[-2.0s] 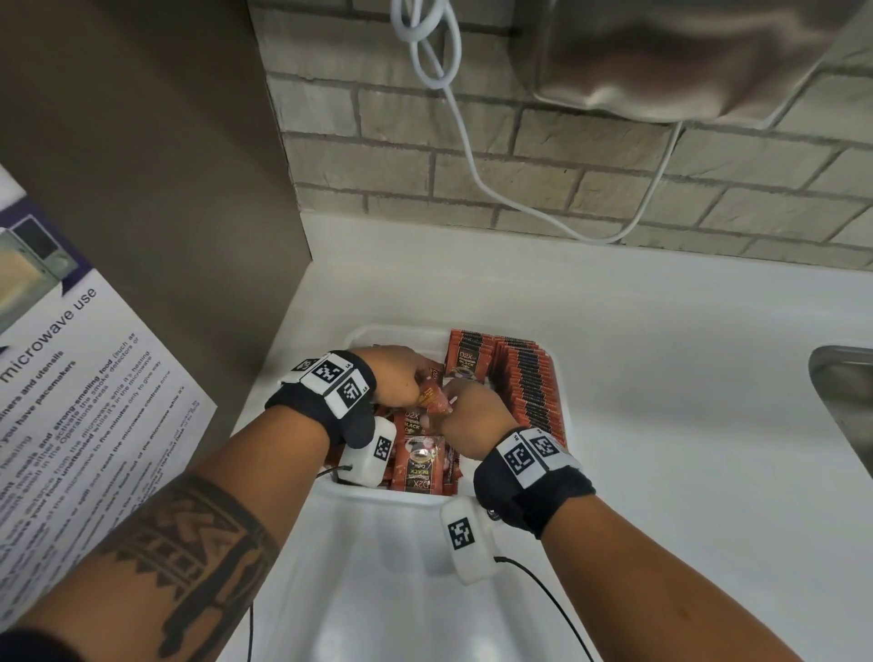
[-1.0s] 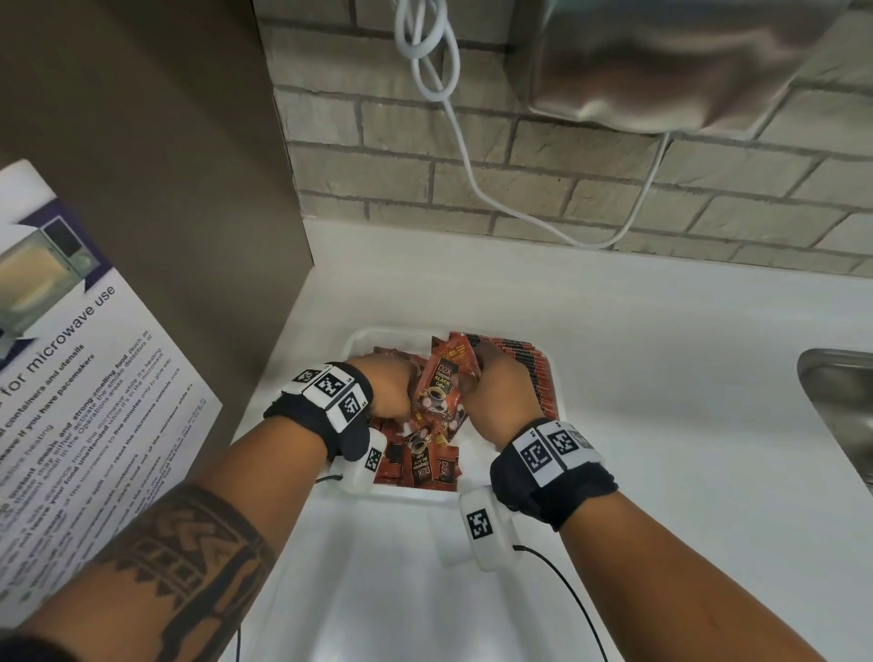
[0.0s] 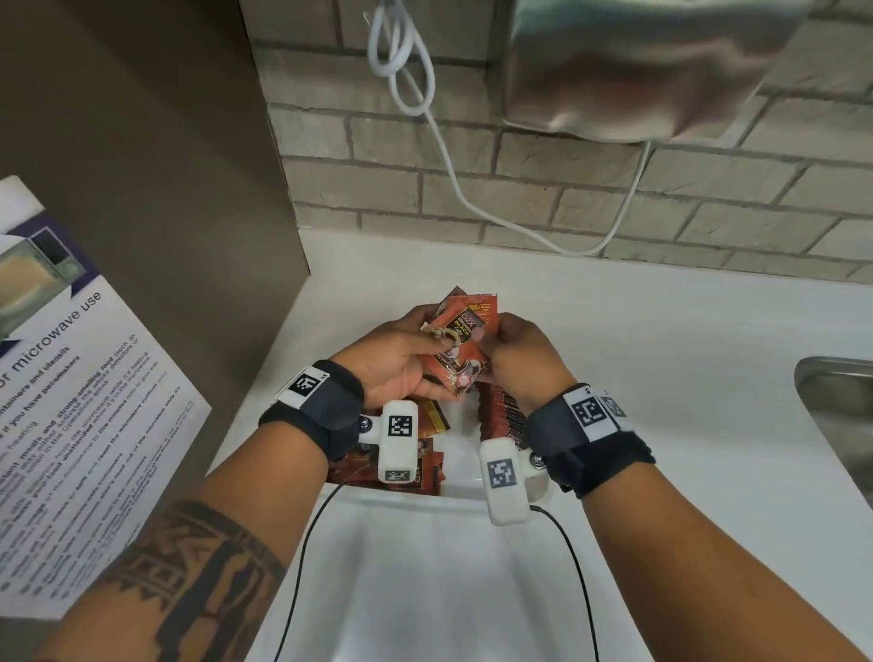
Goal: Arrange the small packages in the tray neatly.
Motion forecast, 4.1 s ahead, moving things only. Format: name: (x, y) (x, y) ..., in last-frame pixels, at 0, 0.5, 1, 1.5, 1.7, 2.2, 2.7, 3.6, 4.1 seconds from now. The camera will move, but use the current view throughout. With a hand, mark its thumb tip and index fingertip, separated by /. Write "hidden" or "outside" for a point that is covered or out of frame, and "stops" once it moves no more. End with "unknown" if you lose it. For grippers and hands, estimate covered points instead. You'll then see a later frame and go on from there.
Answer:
bunch of orange coffee sachets: (460, 338) (461, 344) (421, 332) (449, 334) (446, 338) (422, 319) (456, 334) (448, 325) (443, 321)
left hand: (460, 354)/(462, 321) (460, 341)/(456, 306) (413, 320)/(418, 303) (435, 326)/(447, 310) (435, 324)/(443, 316) (409, 309)/(411, 299) (445, 323)/(444, 315) (420, 325)/(427, 325) (428, 308)/(420, 307)
right hand: (472, 328)/(465, 333) (464, 338)/(470, 346) (491, 325)/(495, 323) (425, 371)/(438, 330) (434, 370)/(436, 355) (474, 360)/(464, 354) (468, 342)/(457, 314) (474, 333)/(454, 327) (472, 312)/(471, 299)

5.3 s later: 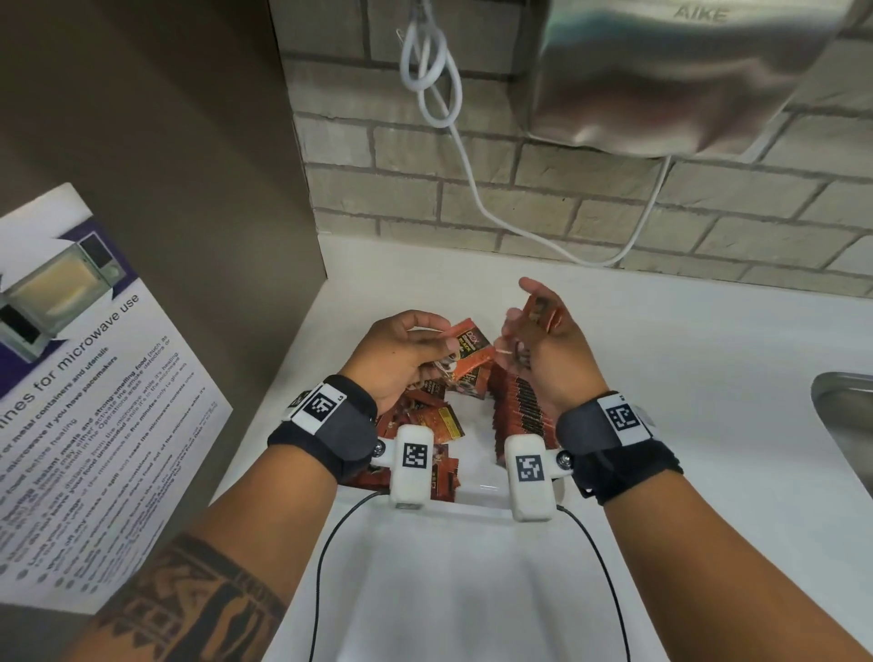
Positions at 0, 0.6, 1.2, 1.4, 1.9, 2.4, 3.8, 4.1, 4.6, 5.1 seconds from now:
bunch of orange coffee sachets: (464, 349) (499, 361) (474, 313) (466, 323) (468, 328) (412, 401) hidden (454, 373) (414, 392) hidden
orange and black coffee sachet: hidden hidden hidden hidden (471, 327) (470, 365) (472, 372) hidden hidden hidden
left hand: (456, 345)/(449, 331) (498, 399)/(526, 319) (502, 312)/(469, 258) (488, 316)/(500, 299) (490, 356)/(491, 324) (438, 387)/(434, 393) (463, 412)/(457, 423) (472, 389)/(476, 377) (460, 384)/(430, 396) (475, 408)/(456, 420)
right hand: (507, 319)/(518, 287) (469, 357)/(457, 343) (489, 318)/(482, 314) (480, 326)/(481, 311) (497, 316)/(488, 309) (492, 340)/(486, 343) (487, 354)/(474, 354) (465, 359)/(470, 352) (488, 350)/(484, 354) (483, 376)/(477, 375)

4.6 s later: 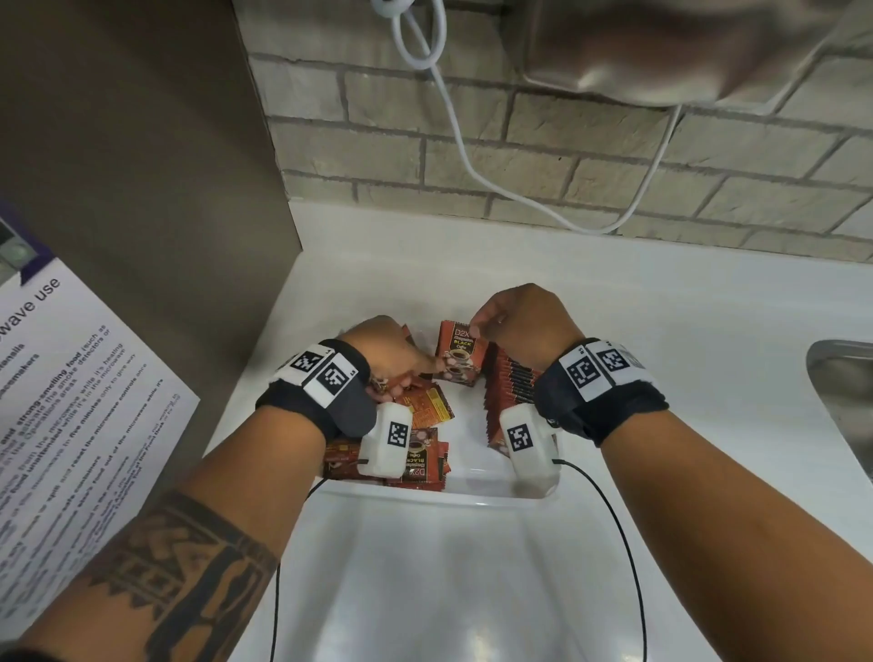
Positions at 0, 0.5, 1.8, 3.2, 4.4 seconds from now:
bunch of orange coffee sachets: (400, 375) hidden (439, 343) (465, 366) (463, 364)
left hand: (448, 365)/(416, 378) (465, 390)/(445, 402) (468, 361)/(467, 349) (452, 400)/(446, 413) (455, 402)/(457, 396)
right hand: (478, 329)/(475, 332) (473, 356)/(466, 355) (467, 332)/(467, 329) (481, 347)/(471, 355) (472, 357)/(472, 365)

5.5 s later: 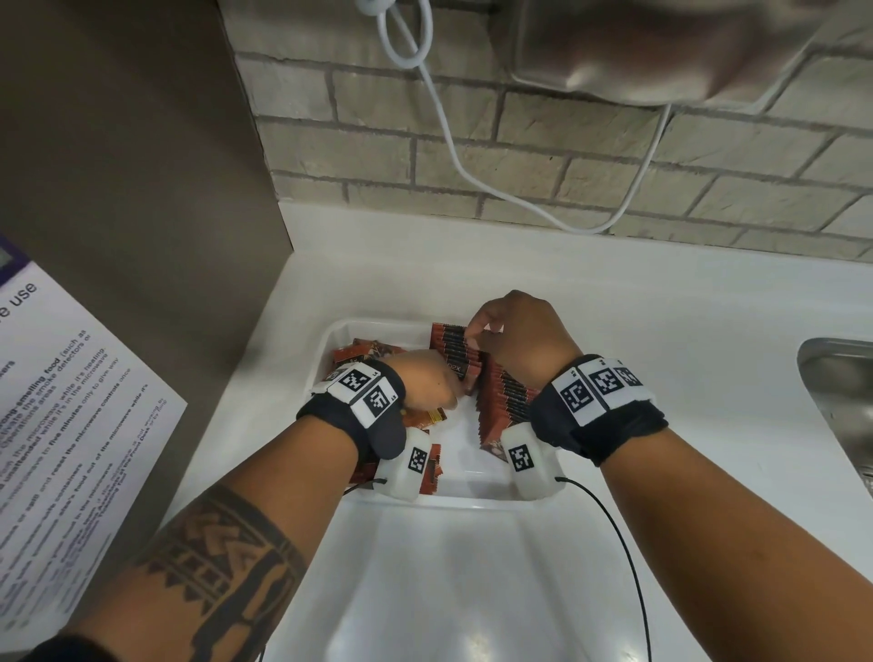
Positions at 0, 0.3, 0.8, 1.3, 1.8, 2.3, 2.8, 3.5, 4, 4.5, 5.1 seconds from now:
bunch of orange coffee sachets: (430, 468) (430, 468) (398, 461) (402, 455) (399, 441) (409, 430) (434, 425) (449, 367) (451, 349) (445, 341) (456, 361)
left hand: (449, 397)/(444, 399) (405, 395)/(420, 394) (403, 410)/(416, 415) (406, 410)/(413, 404) (386, 416)/(401, 408) (386, 406)/(388, 408) (381, 396)/(384, 406) (419, 312)/(426, 346) (436, 340)/(450, 284) (413, 315)/(431, 296) (448, 325)/(460, 306)
right hand: (481, 331)/(469, 337) (440, 408)/(433, 417) (396, 469)/(431, 421) (411, 467)/(440, 427) (401, 450)/(425, 445) (421, 444)/(426, 431) (449, 419)/(451, 410) (458, 365)/(461, 356) (454, 344)/(455, 331) (466, 358)/(478, 343) (479, 371)/(472, 377)

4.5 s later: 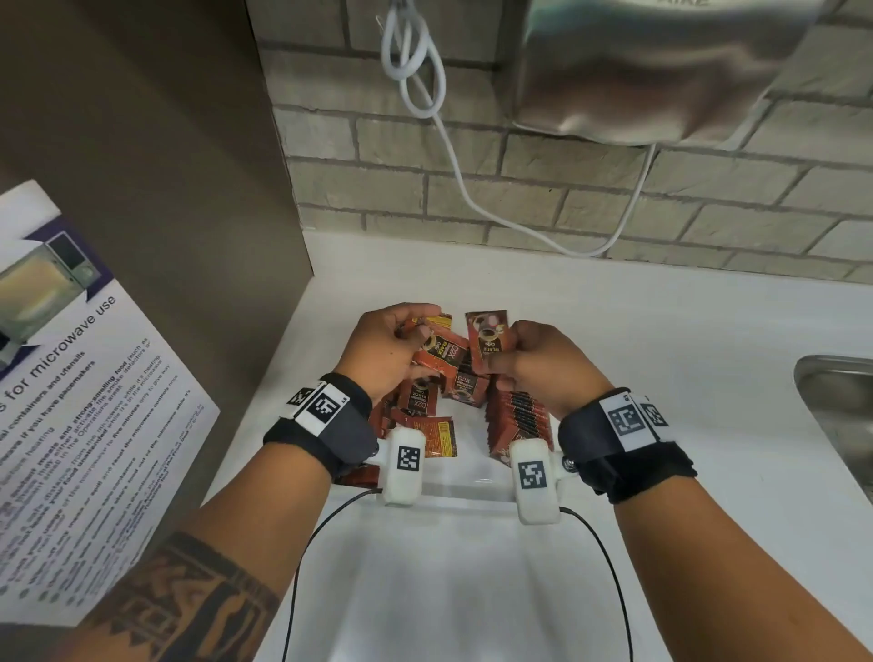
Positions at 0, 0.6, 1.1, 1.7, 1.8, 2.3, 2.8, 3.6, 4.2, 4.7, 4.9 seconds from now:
bunch of orange coffee sachets: (458, 347) (466, 362) (454, 334) (466, 321) (467, 324) (442, 336) (438, 355) (425, 335) (460, 350) (479, 354) (479, 371)
left hand: (428, 329)/(443, 312) (460, 337)/(470, 320) (456, 335)/(455, 299) (433, 307)/(436, 297) (442, 317)/(439, 306) (440, 328)/(447, 312) (425, 320)/(441, 327) (424, 323)/(411, 297) (429, 337)/(421, 316) (470, 353)/(496, 307) (487, 401)/(521, 324)
right hand: (476, 367)/(487, 355) (488, 379)/(482, 385) (518, 288)/(522, 287) (469, 317)/(472, 314) (481, 310)/(485, 305) (483, 321)/(492, 282) (467, 322)/(471, 309) (477, 342)/(471, 315) (461, 380)/(459, 372) (457, 354)/(444, 345) (458, 350)/(447, 341)

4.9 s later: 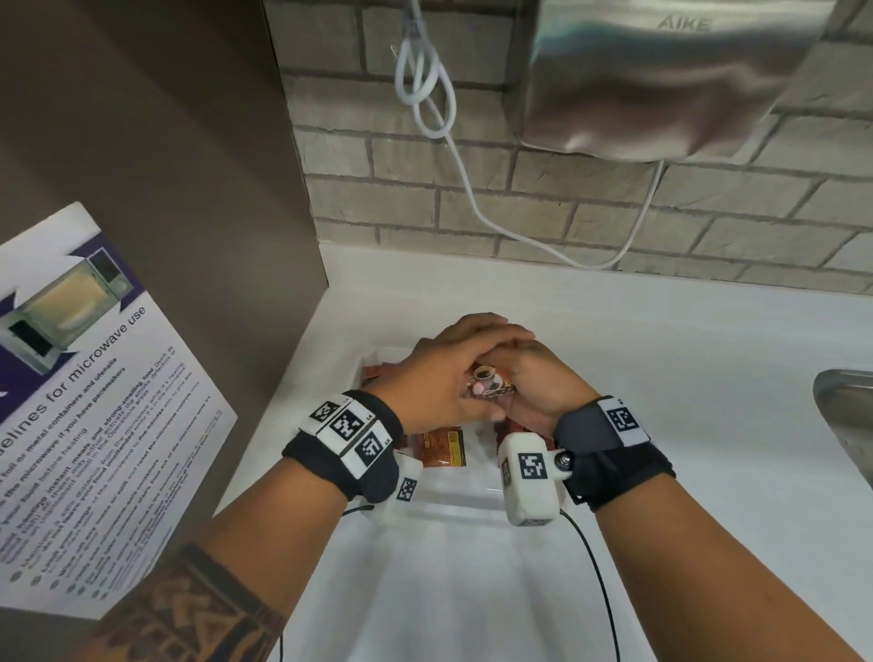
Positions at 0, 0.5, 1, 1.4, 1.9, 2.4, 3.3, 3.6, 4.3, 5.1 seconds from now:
bunch of orange coffee sachets: (487, 381) (470, 321) (453, 341) (461, 347) (448, 349) (417, 397) (469, 416) (462, 419) (428, 374) (469, 416)
orange and black coffee sachet: hidden hidden hidden hidden (464, 349) (471, 388) (480, 389) (478, 398) (478, 398) hidden
orange and black coffee sachet: hidden hidden hidden hidden hidden hidden hidden hidden (474, 369) (480, 400)
left hand: (495, 411)/(528, 335) (505, 351)/(462, 250) (483, 337)/(487, 325) (487, 358)/(490, 335) (473, 373)/(468, 348) (433, 410)/(420, 409) (477, 438)/(455, 449) (468, 437)/(454, 443) (457, 409)/(448, 401) (479, 439)/(456, 442)
right hand: (466, 360)/(456, 352) (478, 336)/(471, 331) (487, 313)/(493, 295) (482, 325)/(487, 313) (493, 332)/(482, 337) (488, 382)/(479, 387) (487, 395)/(480, 387) (486, 384)/(482, 378) (492, 355)/(488, 355) (482, 390)/(486, 388)

